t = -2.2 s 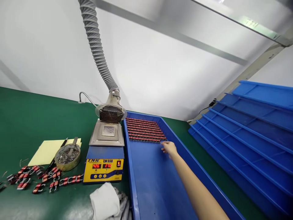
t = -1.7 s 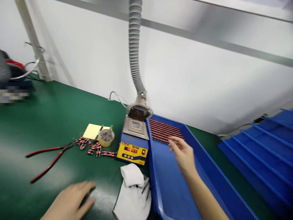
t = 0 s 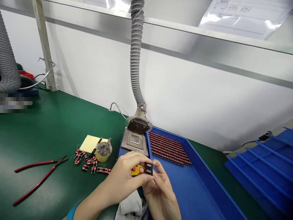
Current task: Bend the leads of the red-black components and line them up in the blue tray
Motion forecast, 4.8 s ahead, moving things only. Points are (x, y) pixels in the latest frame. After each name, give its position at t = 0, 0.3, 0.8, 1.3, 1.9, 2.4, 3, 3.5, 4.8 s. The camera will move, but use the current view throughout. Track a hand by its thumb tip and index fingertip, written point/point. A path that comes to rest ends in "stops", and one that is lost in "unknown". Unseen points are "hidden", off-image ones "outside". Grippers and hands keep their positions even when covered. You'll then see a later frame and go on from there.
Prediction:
red-black coil component with metal leads: (148, 169) (150, 176) (146, 180) (147, 174) (147, 170) (151, 183) (150, 186) (147, 180) (139, 176)
left hand: (146, 175)/(157, 166) (147, 179)/(159, 171) (150, 170)/(154, 177) (136, 150)/(134, 146) (138, 152)/(137, 143) (158, 200)/(158, 160) (158, 203)/(158, 164) (153, 187)/(161, 170) (155, 177)/(156, 186)
right hand: (153, 171)/(153, 162) (153, 171)/(150, 167) (151, 175)/(150, 169) (152, 178)/(154, 173) (150, 174)/(152, 168) (164, 184)/(153, 178) (157, 182)/(152, 184) (160, 175)/(157, 187) (157, 178)/(155, 184)

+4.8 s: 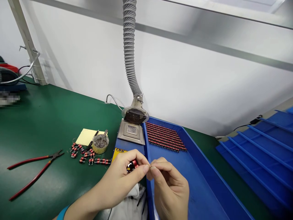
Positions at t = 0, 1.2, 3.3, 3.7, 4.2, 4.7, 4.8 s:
red-black coil component with metal leads: (133, 165) (134, 168) (128, 157) (131, 165) hidden hidden hidden
left hand: (149, 164)/(150, 173) (149, 165)/(149, 174) (141, 153)/(143, 159) (146, 163)/(147, 172) (146, 171)/(150, 180) (148, 173)/(150, 182) (146, 170)/(150, 180)
right hand: (152, 166)/(149, 172) (153, 174)/(151, 168) (146, 173)/(143, 173) (152, 169)/(147, 164) (161, 169)/(157, 187) (162, 167)/(157, 191) (166, 171)/(159, 188)

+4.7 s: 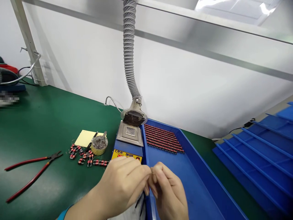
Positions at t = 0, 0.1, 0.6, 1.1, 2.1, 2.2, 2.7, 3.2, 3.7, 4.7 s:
red-black coil component with metal leads: hidden hidden hidden hidden (132, 175) (132, 175) (133, 174) (134, 174) (137, 159) (134, 170)
left hand: (146, 172)/(148, 181) (144, 169)/(148, 179) (145, 171)/(148, 179) (146, 172)/(150, 180) (146, 169)/(149, 179) (146, 171)/(149, 180) (146, 171)/(149, 179) (150, 173)/(149, 184) (147, 166)/(146, 147) (140, 160)/(140, 160)
right hand: (159, 167)/(155, 190) (163, 170)/(157, 186) (161, 169)/(155, 185) (152, 172)/(149, 178) (151, 174)/(151, 173) (152, 173)/(149, 175) (151, 173)/(148, 175) (150, 177)/(151, 179) (154, 165)/(152, 169) (136, 165)/(137, 162)

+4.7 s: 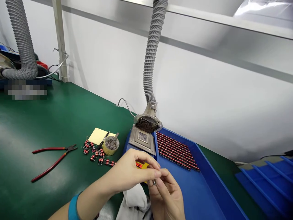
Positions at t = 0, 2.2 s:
red-black coil component with metal leads: (154, 181) (148, 134)
right hand: (156, 176)/(157, 172) (147, 135)/(146, 134)

